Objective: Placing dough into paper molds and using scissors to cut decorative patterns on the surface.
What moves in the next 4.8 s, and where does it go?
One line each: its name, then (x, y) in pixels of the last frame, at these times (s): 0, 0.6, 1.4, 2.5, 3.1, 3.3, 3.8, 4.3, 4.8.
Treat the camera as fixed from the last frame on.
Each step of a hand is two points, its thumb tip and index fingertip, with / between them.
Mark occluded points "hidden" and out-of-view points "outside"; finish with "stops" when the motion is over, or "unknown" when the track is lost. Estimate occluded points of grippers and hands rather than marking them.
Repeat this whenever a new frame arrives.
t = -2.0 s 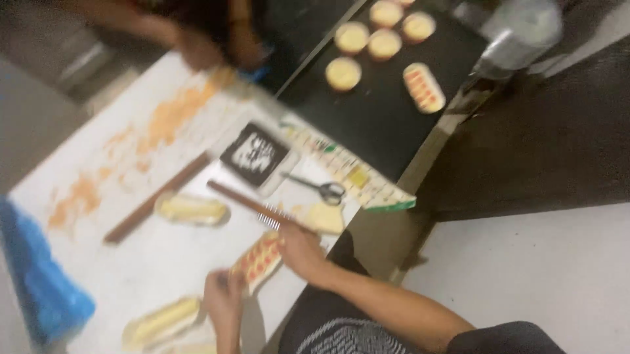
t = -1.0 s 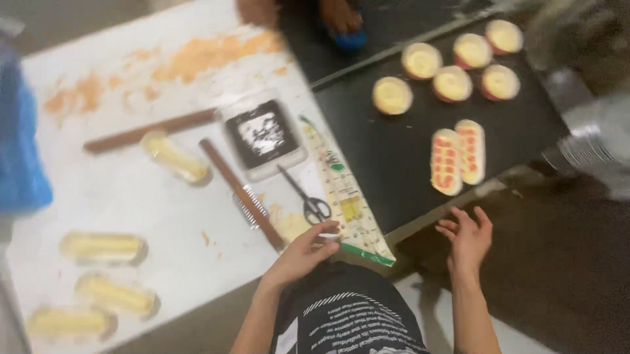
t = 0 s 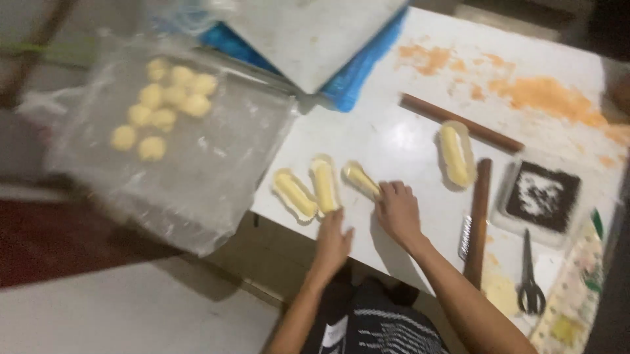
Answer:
oblong dough roll in paper mold: (365, 183) (403, 242) (399, 237) (404, 236) (408, 237) (397, 237) (399, 235) (399, 233) (396, 228)
black-handled scissors: (529, 278) (529, 278) (536, 277) (445, 257) (444, 258) (444, 256) (443, 252) (458, 258) (408, 239)
left hand: (352, 226)/(345, 207) (391, 250)/(389, 235) (378, 229)/(390, 222) (406, 244)/(408, 237) (397, 233)/(404, 222) (376, 226)/(383, 218) (373, 226)/(386, 220) (377, 224)/(386, 209) (372, 221)/(380, 208)
right hand: (379, 205)/(381, 188) (423, 254)/(425, 240) (535, 296)/(543, 286) (432, 264)/(447, 260) (431, 262)/(447, 259) (429, 262)/(445, 259) (428, 260)/(443, 257) (436, 266)/(461, 256) (428, 258)/(425, 250)

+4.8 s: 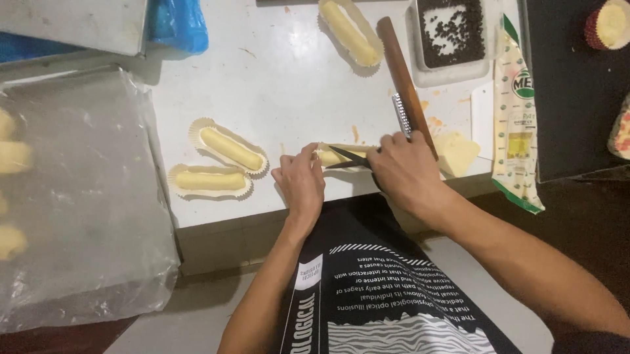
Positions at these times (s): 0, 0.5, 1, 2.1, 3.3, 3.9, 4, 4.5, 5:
black-handled scissors: (360, 161) (350, 162) (348, 167) (363, 163) (357, 162) (358, 159) (357, 156) (376, 161) (357, 159)
left hand: (317, 166)/(316, 148) (320, 167)/(321, 151) (326, 163)/(327, 155) (325, 144)/(322, 141) (325, 165)/(326, 157) (321, 163)/(319, 162) (320, 164)/(319, 162) (327, 165)/(329, 161) (329, 163)/(331, 160)
right hand: (389, 169)/(382, 163) (376, 167)/(380, 167) (372, 171)/(374, 173) (388, 166)/(388, 167) (384, 163)/(386, 167) (385, 161)/(385, 168) (383, 159)/(384, 167) (402, 163)/(403, 167) (385, 163)/(388, 162)

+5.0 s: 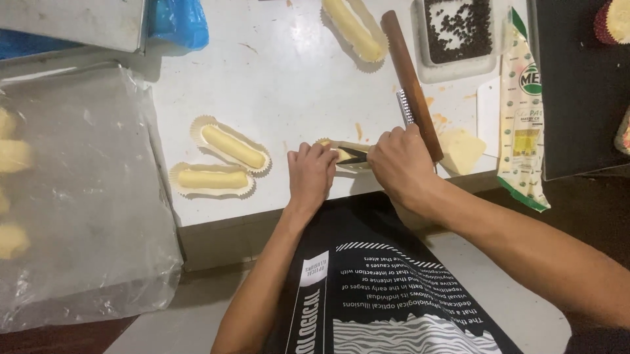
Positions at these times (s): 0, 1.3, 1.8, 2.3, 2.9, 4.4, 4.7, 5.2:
oblong dough roll in paper mold: (348, 155) (357, 152) (350, 154) (355, 156) (359, 155) (361, 156) (357, 157) (354, 157)
black-handled scissors: (364, 156) (379, 156) (368, 158) (381, 156) (386, 161) (404, 149) (389, 166) (377, 163)
left hand: (335, 161)/(336, 157) (337, 146)/(334, 149) (341, 158)/(341, 157) (348, 165)/(342, 157) (338, 154)/(341, 150) (339, 155)/(343, 149) (346, 162)/(347, 161) (347, 162)/(351, 157)
right hand: (392, 161)/(396, 159) (408, 165)/(407, 162) (400, 165)/(400, 163) (409, 161)/(408, 165) (413, 170)/(413, 177) (425, 176)/(415, 149) (420, 174)/(412, 167) (405, 165)/(403, 164)

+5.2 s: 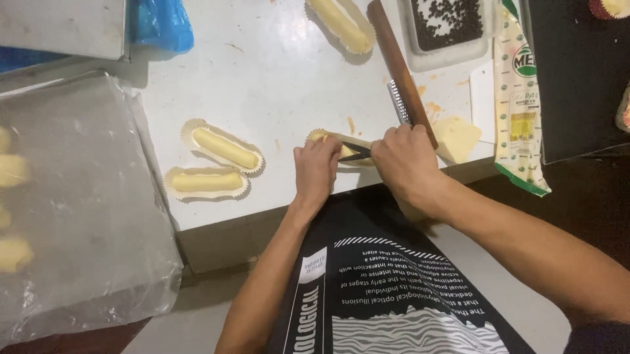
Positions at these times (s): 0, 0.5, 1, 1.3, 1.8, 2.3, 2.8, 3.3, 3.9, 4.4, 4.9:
oblong dough roll in paper mold: (344, 149) (343, 147) (355, 147) (350, 147) (346, 147) (353, 148) (353, 148) (350, 145) (354, 148) (359, 149) (349, 148)
black-handled scissors: (367, 153) (368, 152) (384, 154) (382, 156) (373, 153) (390, 155) (387, 160) (383, 156) (389, 159) (401, 163) (392, 159)
left hand: (337, 154)/(340, 149) (348, 157)/(350, 142) (343, 139)/(340, 141) (348, 150)/(348, 152) (346, 154)/(346, 150) (349, 160)/(341, 158) (346, 149)/(344, 148) (351, 156)/(353, 153) (357, 155)/(360, 151) (358, 141)/(355, 143) (355, 153)/(356, 152)
right hand: (395, 154)/(393, 153) (395, 161)/(397, 164) (414, 161)/(415, 161) (413, 162)/(412, 160) (407, 167)/(404, 161) (420, 164)/(420, 160) (420, 168)/(418, 166) (414, 169)/(411, 164) (420, 172)/(422, 172) (432, 174)/(436, 174) (423, 169)/(421, 160)

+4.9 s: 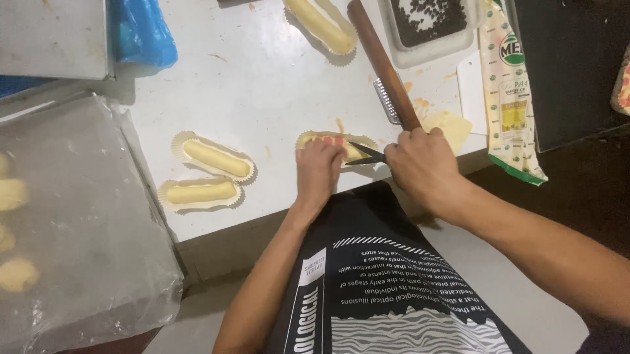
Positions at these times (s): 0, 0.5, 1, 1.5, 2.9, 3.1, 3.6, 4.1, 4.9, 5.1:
black-handled scissors: (380, 157) (368, 151) (384, 156) (376, 156) (385, 158) (382, 158) (386, 162) (393, 162) (398, 166) (404, 166)
left hand: (343, 154)/(344, 153) (341, 155)/(348, 151) (342, 160)/(336, 160) (349, 159)/(349, 153) (356, 153)/(358, 148) (356, 158)/(356, 150) (358, 165)/(359, 161) (357, 157)/(357, 152) (366, 154)/(374, 150) (370, 148)/(363, 146)
right hand: (411, 167)/(409, 157) (394, 173)/(400, 160) (417, 160)/(417, 158) (411, 167)/(407, 161) (420, 169)/(419, 169) (418, 171)/(417, 170) (419, 171)/(419, 170) (425, 165)/(426, 168) (427, 171)/(432, 175) (434, 168)/(440, 172)

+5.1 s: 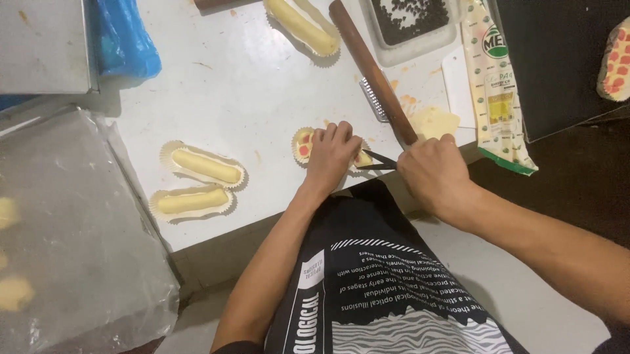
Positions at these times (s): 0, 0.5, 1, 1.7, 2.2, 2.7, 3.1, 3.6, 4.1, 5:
black-handled scissors: (393, 165) (384, 163) (385, 166) (409, 161) (394, 163) (385, 160) (383, 159) (419, 165) (440, 115) (426, 94)
left hand: (358, 149)/(352, 147) (355, 165)/(358, 160) (359, 167)/(360, 161) (358, 161)/(366, 158) (359, 160)/(357, 161) (360, 157)/(359, 158) (361, 158)/(365, 153) (356, 160)/(370, 153) (355, 153)/(357, 154) (362, 146)/(359, 142)
right hand: (422, 165)/(428, 169) (417, 165)/(419, 169) (412, 174)/(419, 177) (445, 164)/(448, 169) (426, 166)/(428, 170) (417, 167)/(419, 171) (414, 169)/(416, 174) (448, 172)/(446, 160) (444, 137)/(457, 120) (365, 170)/(371, 163)

